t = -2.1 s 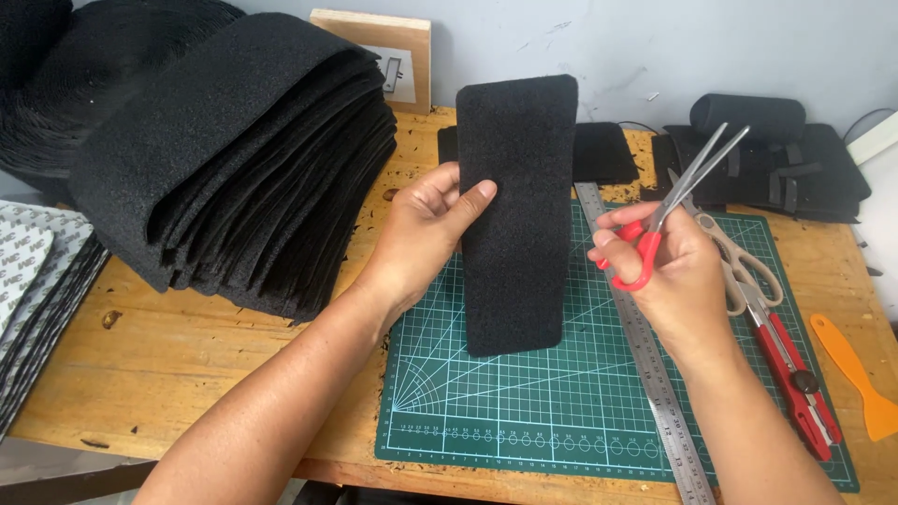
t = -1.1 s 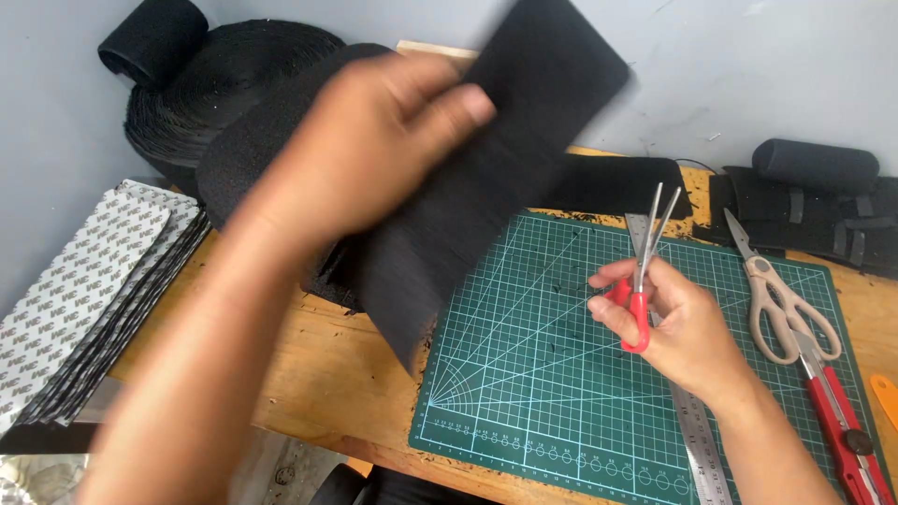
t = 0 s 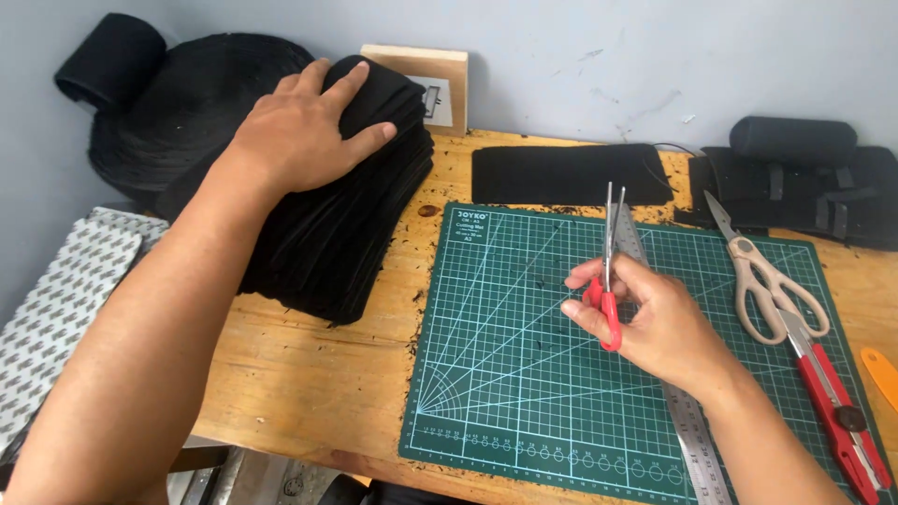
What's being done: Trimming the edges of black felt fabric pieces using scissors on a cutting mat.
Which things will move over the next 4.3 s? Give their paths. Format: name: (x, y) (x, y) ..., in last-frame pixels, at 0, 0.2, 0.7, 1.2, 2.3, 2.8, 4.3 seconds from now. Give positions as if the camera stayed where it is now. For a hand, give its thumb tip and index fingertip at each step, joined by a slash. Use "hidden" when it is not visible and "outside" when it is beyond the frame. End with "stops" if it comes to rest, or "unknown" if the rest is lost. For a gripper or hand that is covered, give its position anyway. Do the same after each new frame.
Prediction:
red-handled scissors: (608, 276) (609, 277) (602, 284) (601, 278) (603, 279) (639, 250) (667, 243)
black felt piece: (568, 174) (568, 174) (568, 174) (575, 172) (579, 149) (622, 66) (587, 228)
left hand: (391, 127)/(361, 63) (399, 121)/(355, 54) (501, 193)/(496, 174) (505, 199)/(500, 174) (494, 135)/(504, 120) (516, 61)/(511, 73) (563, 214)/(578, 169)
right hand: (568, 310)/(572, 292) (570, 309)/(577, 291) (570, 318)/(594, 296) (573, 314)/(594, 290) (584, 317)/(596, 287) (596, 275)/(612, 272) (621, 262)/(639, 224)

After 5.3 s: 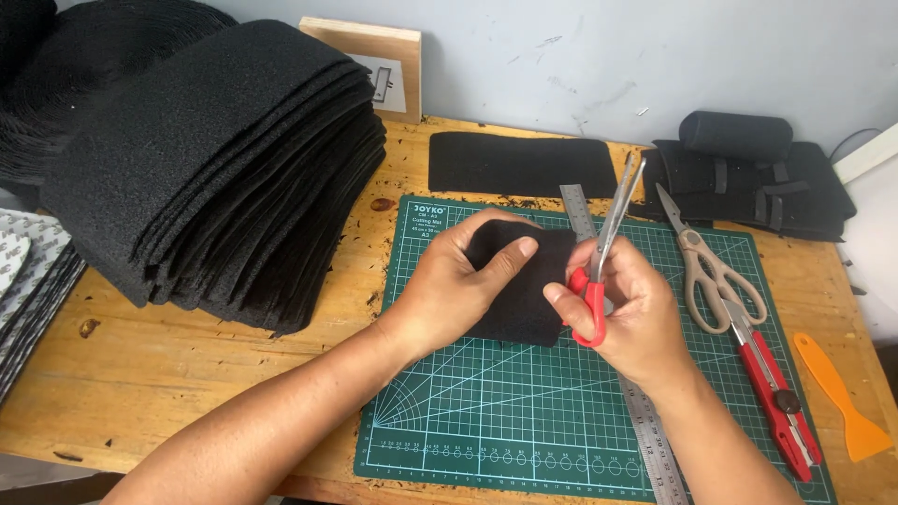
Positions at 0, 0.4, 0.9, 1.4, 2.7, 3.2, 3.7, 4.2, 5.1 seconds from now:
red-handled scissors: (596, 267) (572, 278) (566, 284) (565, 284) (570, 284) (572, 284) (573, 284) stops
black felt piece: (522, 285) (500, 284) (507, 303) (510, 307) (512, 307) (512, 310) (515, 312) (512, 316) (507, 323)
left hand: (528, 237)/(541, 227) (523, 230)/(512, 221) (535, 243)/(521, 237) (534, 245)/(522, 241) (535, 251)/(524, 245) (540, 256)/(524, 248) (543, 258)/(525, 254) (544, 260)/(524, 258) (549, 268)/(532, 262)
right hand: (552, 295)/(570, 266) (533, 330)/(540, 281) (529, 343)/(545, 292) (528, 346)/(548, 301) (532, 341)/(553, 300) (537, 341)/(558, 302) (541, 347)/(558, 303) (545, 350)/(562, 306) (554, 364)/(564, 312)

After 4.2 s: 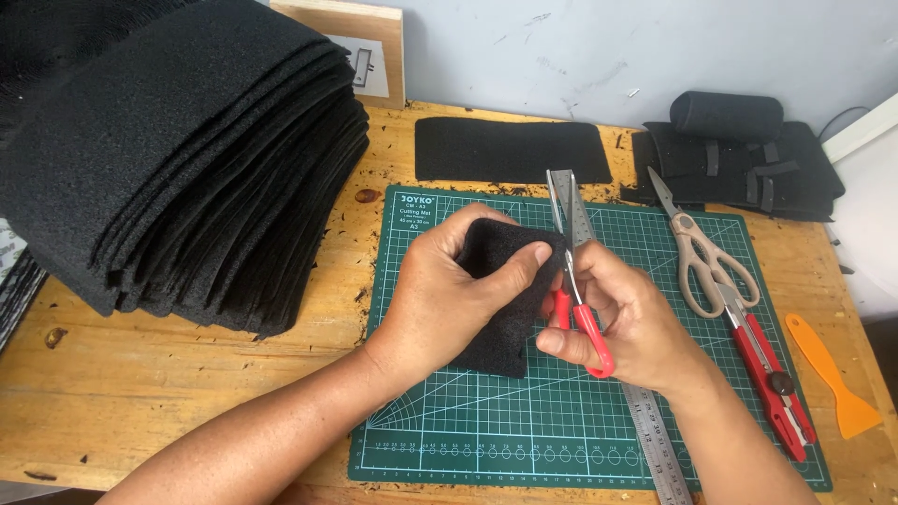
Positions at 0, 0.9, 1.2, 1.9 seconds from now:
black felt piece: (507, 311) (502, 319) (499, 320) (490, 326)
left hand: (539, 251)/(518, 250) (544, 259)/(526, 254) (542, 262)/(524, 257) (539, 270)/(522, 259)
right hand: (541, 344)/(557, 297) (551, 359)/(559, 304) (550, 360)/(570, 314) (548, 367)/(570, 322)

